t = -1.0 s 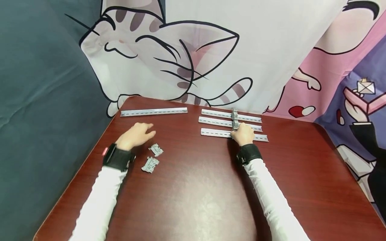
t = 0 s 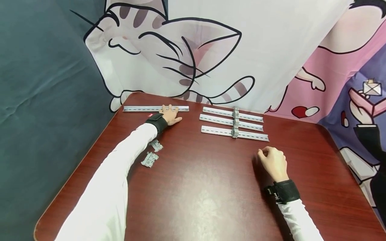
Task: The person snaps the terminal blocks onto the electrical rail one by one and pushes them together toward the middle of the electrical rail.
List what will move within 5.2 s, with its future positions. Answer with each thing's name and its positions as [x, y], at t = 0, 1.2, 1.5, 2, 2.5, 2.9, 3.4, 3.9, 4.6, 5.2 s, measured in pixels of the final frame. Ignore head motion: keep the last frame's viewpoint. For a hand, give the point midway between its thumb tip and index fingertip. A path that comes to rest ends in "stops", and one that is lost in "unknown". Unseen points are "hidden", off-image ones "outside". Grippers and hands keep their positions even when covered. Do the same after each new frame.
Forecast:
slotted metal rail: [156, 108] [158, 121] [164, 126] [173, 132] [191, 141] [205, 149] [214, 153] [216, 155] [222, 155] [224, 154]
left hand: [175, 113] [175, 133] [180, 140] [191, 147] [207, 155] [222, 161] [232, 167] [236, 171] [158, 144] [148, 157]
right hand: [256, 151] [252, 151] [250, 151] [246, 152] [245, 154] [242, 159] [237, 162] [240, 162] [246, 156] [249, 155]

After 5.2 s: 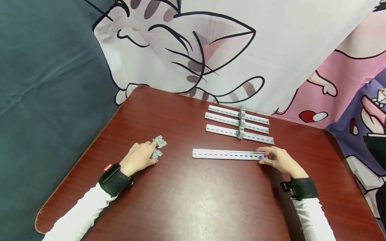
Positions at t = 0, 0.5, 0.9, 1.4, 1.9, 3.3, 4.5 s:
gray terminal block: [156, 154] [166, 148] [196, 144] [204, 144] [200, 153] stops
gray terminal block: [160, 141] [160, 141] [160, 141] [160, 141] [160, 141] [160, 141] [168, 142]
left hand: [152, 154] [163, 143] [193, 140] [201, 142] [189, 161] [183, 159] [163, 142]
right hand: [254, 157] [228, 156] [203, 151] [202, 148] [198, 153] [194, 150] [197, 147]

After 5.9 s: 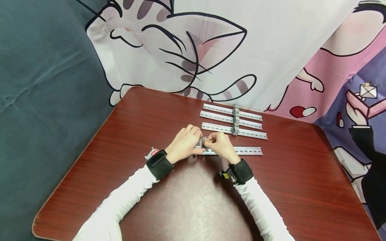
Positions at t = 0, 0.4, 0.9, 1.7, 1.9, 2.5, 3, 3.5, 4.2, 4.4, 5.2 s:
gray terminal block: [150, 153] [150, 153] [150, 153] [150, 153] [150, 153] [150, 153] [156, 152] [175, 146] [220, 145] [235, 149] [247, 148]
left hand: [196, 144] [184, 150] [186, 153] [185, 155] [185, 154] [158, 148] [148, 157] [167, 151] [188, 150] [184, 153] [187, 151]
right hand: [201, 143] [201, 148] [201, 148] [199, 151] [199, 151] [198, 150] [198, 150] [198, 147] [217, 145] [232, 147] [246, 147]

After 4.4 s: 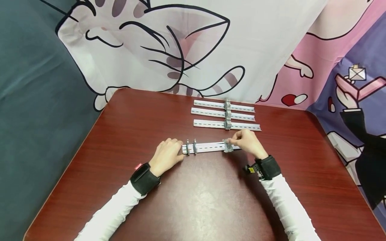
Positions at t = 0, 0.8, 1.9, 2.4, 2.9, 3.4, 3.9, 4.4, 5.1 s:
gray terminal block: [228, 145] [240, 144] [239, 142] [239, 141] [237, 141] [236, 141] [233, 141] [229, 141] [225, 142]
right hand: [225, 143] [239, 141] [237, 144] [237, 146] [235, 146] [233, 146] [231, 146] [226, 147] [222, 144]

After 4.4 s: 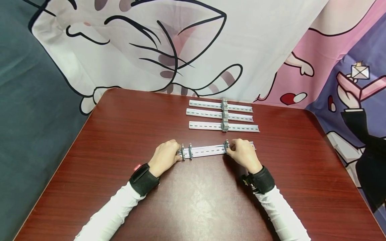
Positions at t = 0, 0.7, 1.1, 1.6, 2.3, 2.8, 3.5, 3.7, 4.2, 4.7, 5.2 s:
gray terminal block: [191, 151] [191, 151] [191, 151] [191, 150] [194, 149] [201, 148] [207, 148] [207, 148] [208, 147] stops
right hand: [224, 151] [220, 148] [191, 155] [188, 155] [191, 155] [200, 153] [206, 153] [206, 153] [207, 153] stops

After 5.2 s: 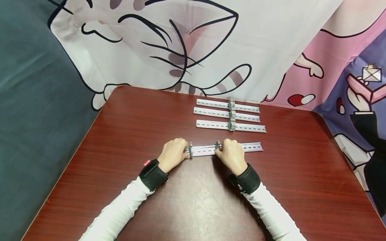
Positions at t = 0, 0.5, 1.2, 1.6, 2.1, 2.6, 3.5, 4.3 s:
right hand: [218, 151] [223, 151] [226, 151] [226, 151] [214, 149] [187, 156] [189, 156] [193, 155]

